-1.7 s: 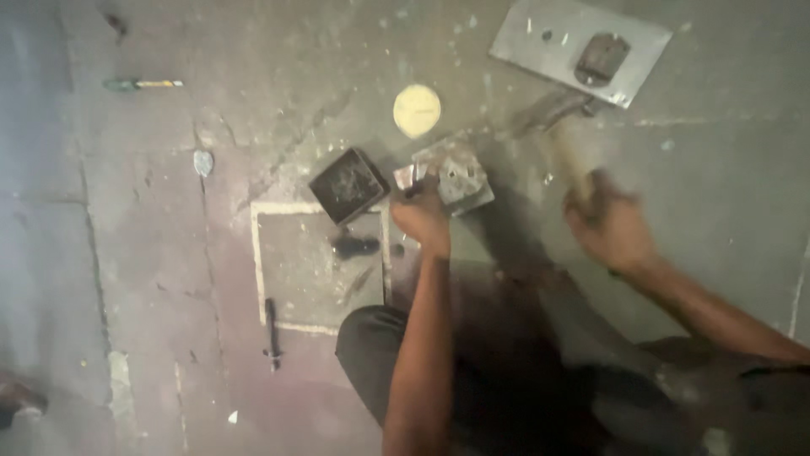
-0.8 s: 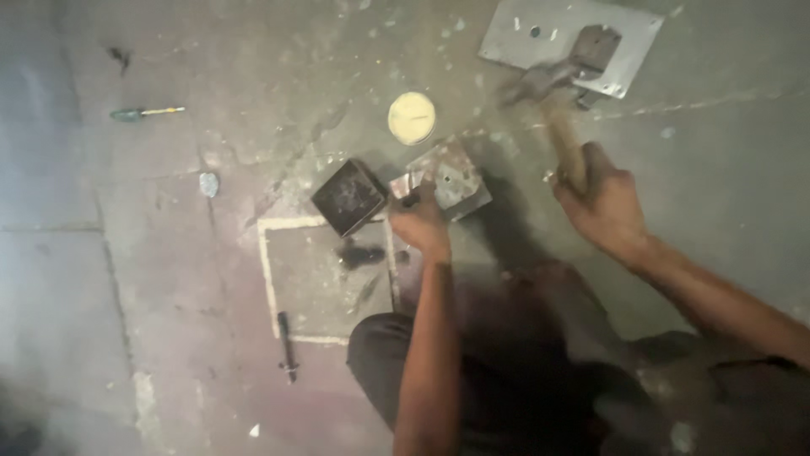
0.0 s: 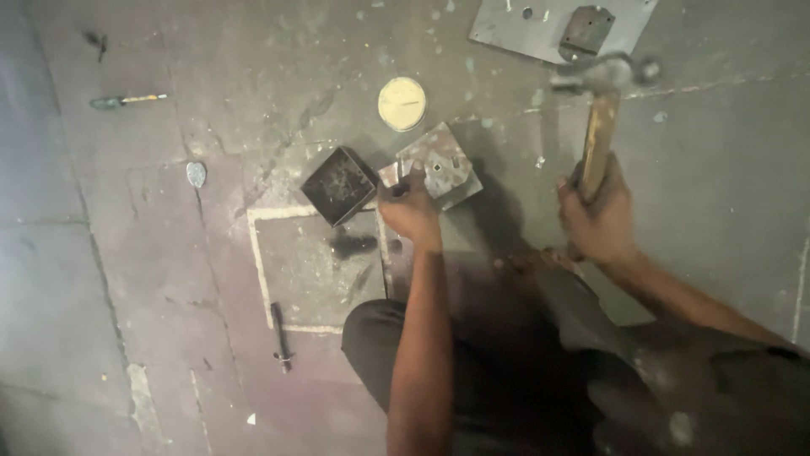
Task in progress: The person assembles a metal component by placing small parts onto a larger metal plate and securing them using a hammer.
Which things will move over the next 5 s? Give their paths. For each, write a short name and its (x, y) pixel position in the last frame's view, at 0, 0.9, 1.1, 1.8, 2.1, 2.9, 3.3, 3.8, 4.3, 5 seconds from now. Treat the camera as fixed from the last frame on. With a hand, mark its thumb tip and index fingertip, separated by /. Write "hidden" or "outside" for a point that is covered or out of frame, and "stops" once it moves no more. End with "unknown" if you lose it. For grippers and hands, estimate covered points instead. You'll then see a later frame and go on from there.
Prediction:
ball-peen hammer with wooden handle: (599, 137) (519, 154) (563, 110) (539, 147) (521, 182) (504, 168) (549, 193) (552, 194) (553, 197) (541, 193)
small slotted metal plate with a tab: (435, 166) (432, 148) (436, 150) (434, 149) (435, 163) (434, 175) (426, 180) (426, 167) stops
left hand: (420, 162)/(402, 176) (419, 145)/(408, 162) (419, 143)/(394, 154) (416, 153)/(402, 174) (419, 161)/(406, 176) (415, 173)/(397, 185) (417, 168)/(385, 145) (409, 177)/(402, 179) (412, 172)/(400, 183) (415, 171)/(400, 177)
right hand: (553, 196)/(570, 174) (529, 183)/(537, 155) (540, 162)/(556, 146) (532, 185)/(545, 166) (536, 202)/(549, 175) (513, 195)/(522, 173) (549, 223)/(559, 200) (555, 221)/(561, 203) (555, 222)/(562, 208) (543, 214)/(555, 196)

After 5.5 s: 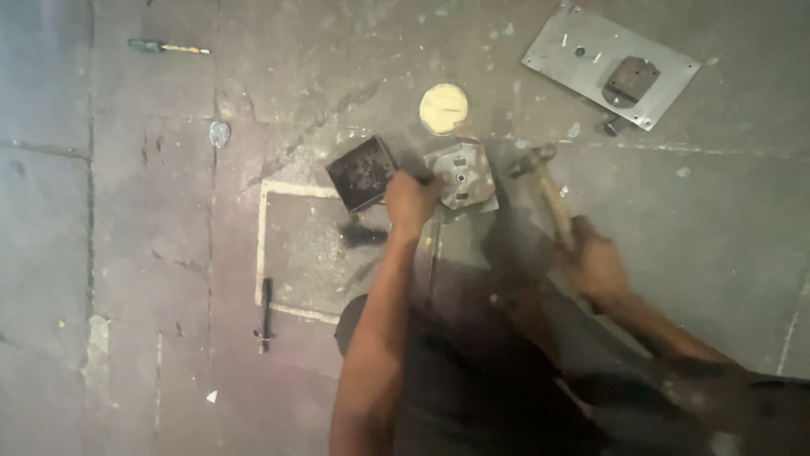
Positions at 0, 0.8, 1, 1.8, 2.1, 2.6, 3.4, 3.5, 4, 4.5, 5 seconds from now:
ball-peen hammer with wooden handle: (561, 215) (676, 190) (584, 179) (557, 192) (546, 188) (559, 198) (568, 206) (631, 170) (596, 171) (543, 185) (535, 189)
right hand: (560, 237)/(575, 218) (600, 200)/(619, 194) (573, 219)/(590, 213) (554, 221)/(566, 211) (545, 217)/(559, 202) (563, 219)/(578, 197) (575, 230)/(593, 212) (591, 226)/(610, 214) (560, 216)/(573, 203) (542, 214)/(563, 198) (536, 214)/(552, 187)

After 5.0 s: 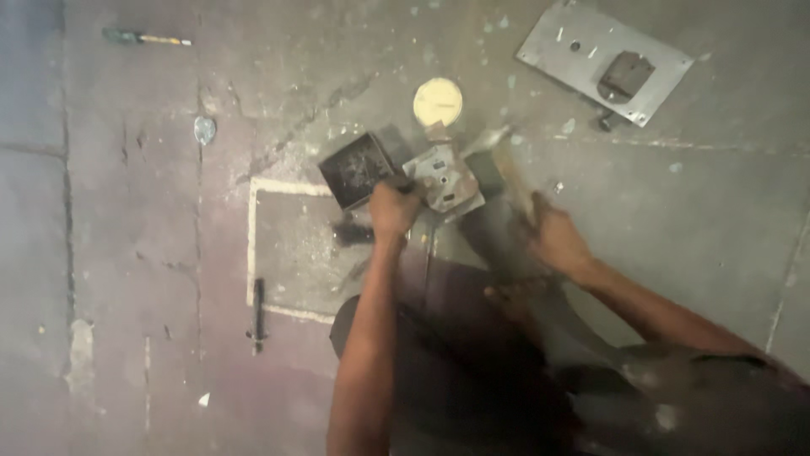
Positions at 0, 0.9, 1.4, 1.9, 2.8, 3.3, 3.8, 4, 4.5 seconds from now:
ball-peen hammer with wooden handle: (519, 193) (531, 221) (517, 206) (457, 187) (431, 227) (441, 226) (434, 214) (429, 217) (475, 227)
small slotted metal plate with a tab: (443, 179) (440, 183) (439, 183) (409, 174) (418, 171) (411, 169) (417, 168) (411, 172) (389, 170)
left hand: (428, 184)/(416, 192) (424, 185)/(413, 186) (421, 186)/(408, 188) (400, 176)/(395, 174) (405, 177)/(397, 178) (403, 175)/(393, 177) (408, 175)/(395, 176) (401, 177)/(393, 177) (399, 188)/(401, 185)
right hand: (520, 217)/(536, 191) (537, 251)/(548, 232) (525, 234)/(538, 215) (510, 206)/(503, 145) (485, 227)/(464, 189) (492, 233)/(473, 204) (488, 219)/(463, 181) (477, 212)/(449, 181) (514, 232)/(494, 190)

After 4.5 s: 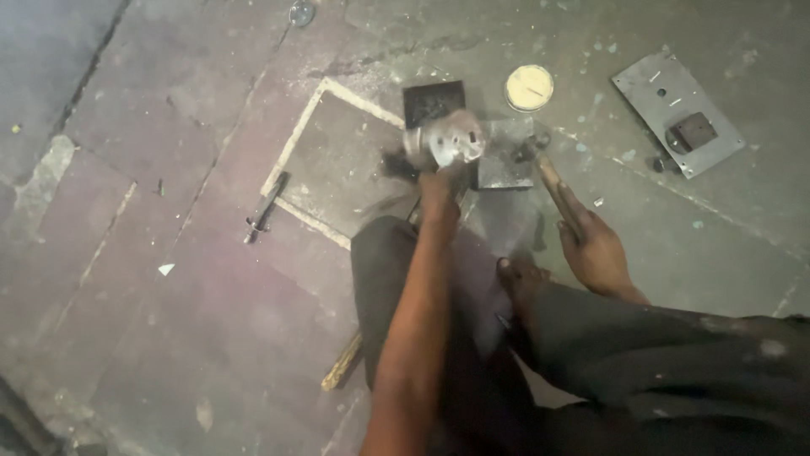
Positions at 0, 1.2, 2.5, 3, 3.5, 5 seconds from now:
ball-peen hammer with wooden handle: (559, 196) (538, 199) (550, 201) (602, 253) stops
small slotted metal plate with a tab: (453, 139) (455, 152) (468, 160) (477, 144) (520, 175) (578, 241)
large rectangular metal plate with raised dark block: (677, 114) (677, 114) (677, 114) (663, 92) (628, 164) (584, 205)
left hand: (455, 159)/(455, 158) (453, 168)/(450, 161) (447, 171)/(440, 156) (477, 164)/(464, 139) (507, 166)/(491, 155) (560, 233)/(538, 237)
right hand: (559, 227)/(563, 182) (552, 228)/(551, 194) (569, 243)/(563, 212) (663, 126)/(717, 122) (638, 171)/(649, 131) (603, 237)/(604, 243)

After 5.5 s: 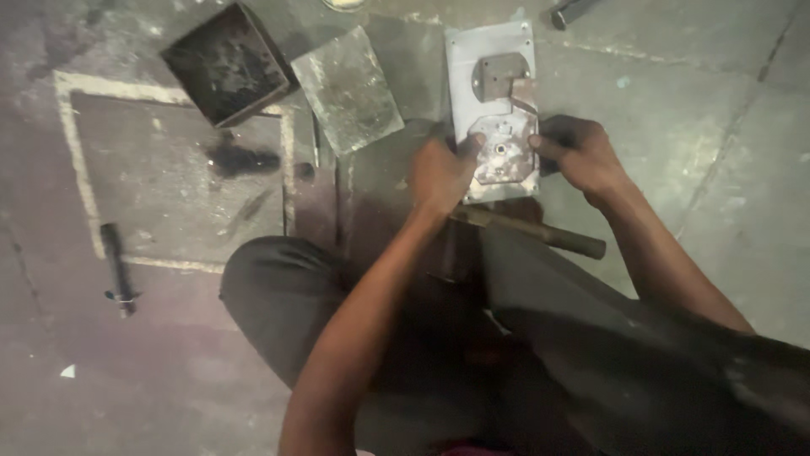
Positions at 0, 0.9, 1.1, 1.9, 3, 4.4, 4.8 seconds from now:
ball-peen hammer with wooden handle: (516, 228) (513, 233) (481, 243) (328, 111) (411, 127) (425, 75) (363, 87)
small slotted metal plate with a tab: (502, 148) (510, 146) (504, 139) (347, 83) (359, 80) (364, 66) (317, 102)
left hand: (482, 138)/(463, 145) (485, 180)/(483, 110) (486, 152)/(474, 101) (329, 91)/(320, 89) (336, 92)/(317, 108) (346, 73)/(327, 81) (312, 100)/(280, 86)
right hand: (533, 139)/(533, 137) (517, 244)/(506, 210) (519, 248)/(504, 209) (438, 109)/(398, 57) (485, 137)/(460, 91) (491, 103)/(470, 44) (464, 106)/(444, 34)

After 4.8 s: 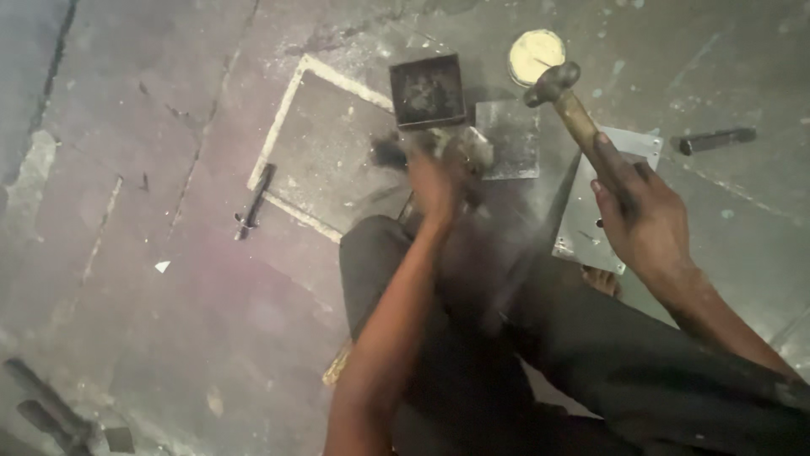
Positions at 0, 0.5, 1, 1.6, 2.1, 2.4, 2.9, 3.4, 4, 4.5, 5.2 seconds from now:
ball-peen hammer with wooden handle: (591, 142) (571, 152) (554, 165) (564, 182) (554, 164) (555, 169) (597, 159) (568, 146) (574, 178) (583, 306) (583, 306)
small slotted metal plate with a tab: (466, 155) (478, 159) (469, 166) (471, 161) (470, 159) (470, 152) (477, 153) (467, 165) (472, 157) (534, 148) (591, 237)
left hand: (464, 151)/(443, 135) (467, 148)/(452, 134) (450, 139)/(454, 126) (449, 138)/(454, 122) (450, 139)/(451, 129) (452, 141)/(453, 123) (469, 147)/(455, 130) (477, 143)/(475, 127) (481, 139)/(470, 135) (509, 170)/(514, 155) (574, 235)/(538, 239)
right hand: (596, 188)/(603, 135) (579, 192)/(581, 141) (567, 195)/(554, 154) (574, 215)/(562, 175) (566, 194)/(554, 152) (568, 207)/(551, 166) (607, 208)/(612, 162) (581, 183)/(571, 135) (583, 220)/(572, 181) (594, 273)/(600, 236) (618, 230)/(634, 206)

